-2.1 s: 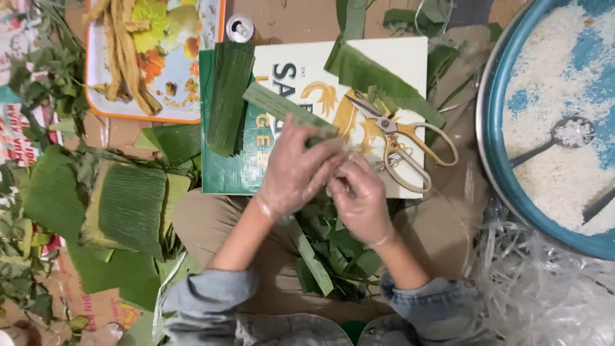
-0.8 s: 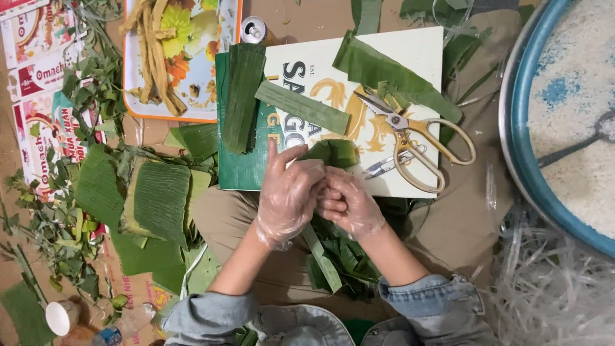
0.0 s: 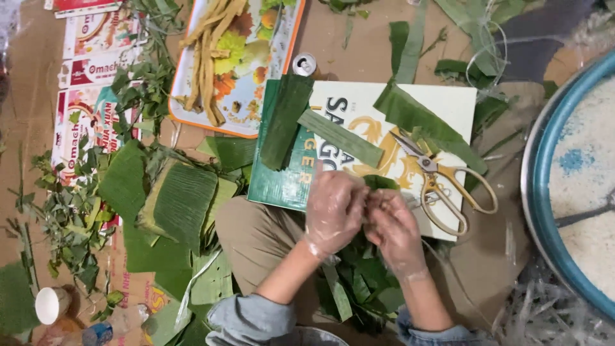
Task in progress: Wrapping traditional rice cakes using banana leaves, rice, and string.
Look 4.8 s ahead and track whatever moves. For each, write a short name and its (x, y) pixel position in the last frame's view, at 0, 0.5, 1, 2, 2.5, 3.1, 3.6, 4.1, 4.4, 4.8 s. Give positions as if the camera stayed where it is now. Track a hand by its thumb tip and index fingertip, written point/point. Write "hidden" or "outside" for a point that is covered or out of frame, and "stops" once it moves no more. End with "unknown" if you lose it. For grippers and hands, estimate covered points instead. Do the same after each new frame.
banana leaf rice cake roll: (373, 187) (375, 190) (379, 185) (389, 184) (381, 184) (359, 181) (359, 181) (359, 181) (358, 168) (353, 215)
gold-handled scissors: (429, 166) (429, 166) (429, 166) (429, 166) (429, 166) (429, 166) (429, 166) (429, 166) (429, 166) (462, 169)
small metal thread snips: (431, 195) (431, 195) (431, 195) (431, 195) (431, 195) (406, 188) (344, 220) (406, 185) (421, 179) (421, 179)
tapered banana leaf scrap: (423, 117) (423, 117) (423, 117) (423, 117) (423, 117) (423, 117) (423, 117) (423, 117) (423, 117) (463, 109)
left hand: (366, 187)/(364, 190) (367, 211)/(367, 200) (363, 191)/(365, 189) (382, 203)/(382, 198) (361, 195)/(370, 205) (332, 200)/(339, 177) (329, 245)/(341, 237) (348, 263)/(359, 238) (360, 185)/(356, 148) (368, 225)/(362, 199)
right hand: (384, 210)/(382, 204) (387, 200)/(391, 204) (372, 218)/(373, 208) (383, 209)/(379, 209) (376, 213)/(374, 217) (412, 190)/(408, 188) (351, 226)/(355, 219) (398, 192)/(403, 185) (456, 192)/(473, 161) (460, 227)/(477, 189)

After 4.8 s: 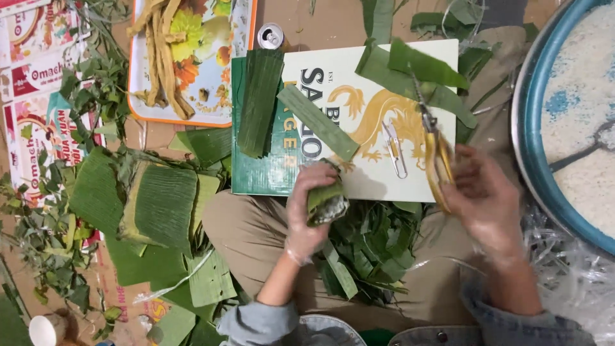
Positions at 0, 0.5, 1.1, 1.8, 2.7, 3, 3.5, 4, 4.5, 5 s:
banana leaf rice cake roll: (327, 199) (325, 196) (349, 213) (347, 241) (300, 212) (329, 237) (371, 220) (377, 215) (373, 212) (362, 210)
gold-handled scissors: (432, 133) (410, 229) (415, 235) (416, 240) (416, 179) stops
left hand: (345, 205)/(334, 180) (338, 208)/(337, 173) (351, 225)/(357, 203) (351, 245)/(357, 233) (341, 218)/(302, 187) (371, 232)/(345, 205) (396, 229)/(378, 193) (389, 242)/(386, 187) (376, 228)/(384, 185) (360, 210)/(375, 200)
right hand: (439, 190)/(452, 148) (403, 247)/(399, 208) (418, 294)/(412, 206) (414, 258)/(424, 239) (347, 177)/(331, 164) (377, 172)/(370, 158) (410, 235)/(404, 207) (400, 229)/(395, 203) (394, 226)/(392, 206) (381, 241)/(367, 204)

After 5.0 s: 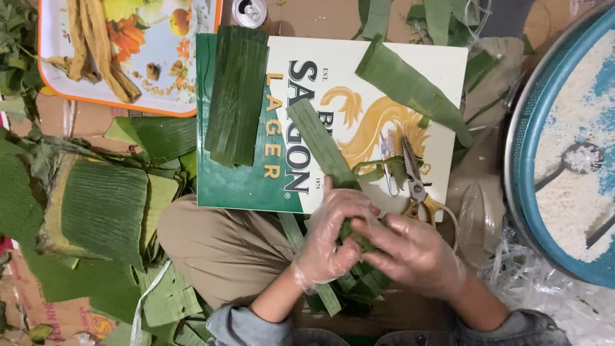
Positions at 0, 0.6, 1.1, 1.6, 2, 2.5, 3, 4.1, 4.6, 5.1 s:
banana leaf rice cake roll: (357, 233) (353, 237) (354, 232) (352, 232) (353, 227) (355, 236) (353, 233) (354, 229) (358, 233) (354, 251)
pale banana leaf strip: (322, 144) (322, 144) (309, 155) (372, 94) (355, 207) (299, 146) hidden (356, 209) (351, 234) (345, 254)
left hand: (361, 239)/(369, 219) (353, 251)/(358, 219) (359, 244)/(352, 215) (360, 244)/(353, 212) (357, 241)/(351, 212) (361, 246)/(354, 216) (359, 242)/(353, 215) (357, 247)/(350, 218) (360, 260)/(367, 212) (362, 255)/(369, 231)
right hand: (367, 256)/(358, 221) (369, 188)/(365, 183) (356, 166)/(357, 153) (371, 145)/(376, 159) (413, 226)/(403, 207) (340, 160)/(339, 135) (474, 74)/(483, 60) (363, 258)/(358, 215) (370, 222)/(371, 195) (297, 134)/(295, 135)

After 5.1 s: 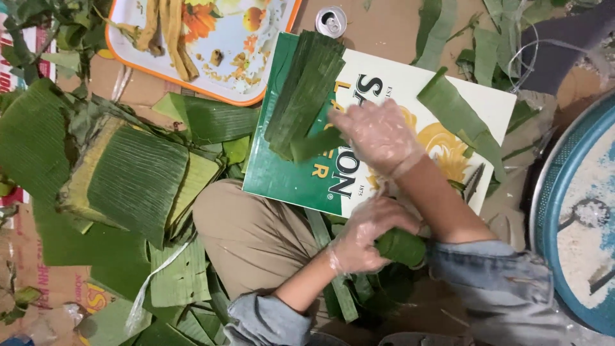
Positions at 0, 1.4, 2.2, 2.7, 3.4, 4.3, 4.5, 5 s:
banana leaf rice cake roll: (400, 246) (409, 229) (403, 222) (400, 207) (414, 209) (411, 205) (413, 209) (426, 228)
dark banana leaf strip: (317, 144) (410, 225) (400, 212) (400, 206) (414, 208) (411, 204) (413, 209) (426, 228)
clear plastic string: hidden hidden hidden hidden (454, 299) (454, 299) (380, 306) (439, 286)
left hand: (408, 250)/(417, 229) (394, 235)/(408, 231) (377, 231)/(403, 221) (427, 243)/(437, 190) (433, 233)/(431, 197) (424, 223)/(430, 194) (427, 225)/(433, 199) (432, 231)/(444, 208)
right hand: (347, 129)/(343, 130) (419, 270)/(419, 229) (407, 240)/(408, 205) (391, 230)/(402, 185) (419, 226)/(429, 190) (377, 319)/(378, 292) (403, 334)/(391, 312) (454, 272)/(455, 255)

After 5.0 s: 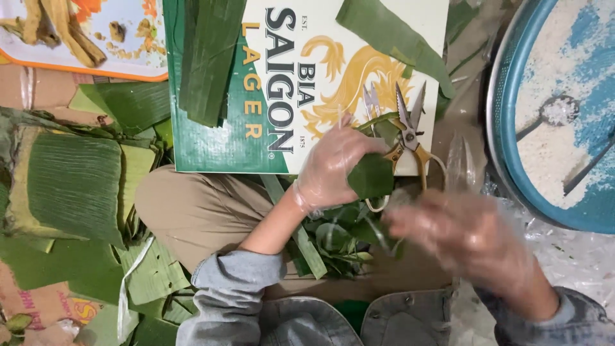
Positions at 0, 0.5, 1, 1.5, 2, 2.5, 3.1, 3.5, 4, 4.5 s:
banana leaf rice cake roll: (371, 175) (366, 169) (368, 170) (374, 180) (376, 170) (382, 168) (360, 137) (369, 129) (365, 136) (357, 127)
dark banana leaf strip: (371, 175) (366, 169) (368, 170) (374, 180) (378, 174) (382, 168) (360, 136) (369, 128) hidden hidden
clear plastic string: (379, 234) (355, 226) (330, 245) (392, 151) (366, 218) (395, 192) (378, 160) (363, 153) (370, 153) (374, 133)
left hand: (380, 177)/(382, 151) (376, 170)/(378, 146) (378, 170)/(377, 148) (381, 189)/(391, 138) (366, 174)/(390, 149) (396, 168)/(385, 144) (381, 146)/(361, 114) (376, 123)/(354, 110) (360, 154)/(371, 126) (353, 149)/(357, 141)
right hand: (402, 215)/(395, 198) (376, 262)/(366, 250) (370, 265)/(355, 252) (412, 150)/(390, 140) (372, 262)/(362, 250) (398, 195)/(404, 178) (401, 145)/(399, 116) (343, 178)/(345, 141) (343, 171)/(342, 175) (356, 144)/(361, 136)

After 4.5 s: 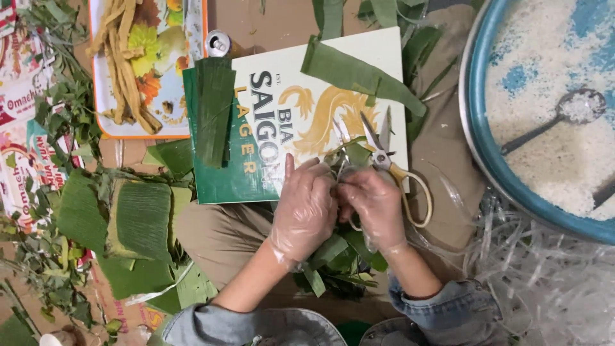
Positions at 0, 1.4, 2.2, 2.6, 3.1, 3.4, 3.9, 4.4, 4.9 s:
banana leaf rice cake roll: (338, 173) (350, 160) (338, 166) (318, 173) (335, 167) (339, 162) (339, 163) (336, 162) (330, 159)
clear plastic string: (340, 177) (354, 180) (342, 170) (343, 188) (359, 174) (339, 171) (338, 179) (345, 189) (319, 191)
left hand: (333, 191)/(332, 184) (332, 177)/(330, 166) (342, 187)/(338, 175) (315, 174)/(315, 169) (328, 180)/(331, 177) (335, 183)/(335, 179) (338, 188)/(338, 182) (344, 197)/(345, 187) (298, 172)/(301, 174)
right hand: (342, 187)/(348, 180) (387, 195)/(372, 186) (344, 172)/(349, 177) (381, 176)/(397, 158) (338, 180)/(341, 178) (340, 181)/(345, 172) (343, 189)/(337, 184) (354, 189)/(348, 184) (333, 207)/(330, 210)

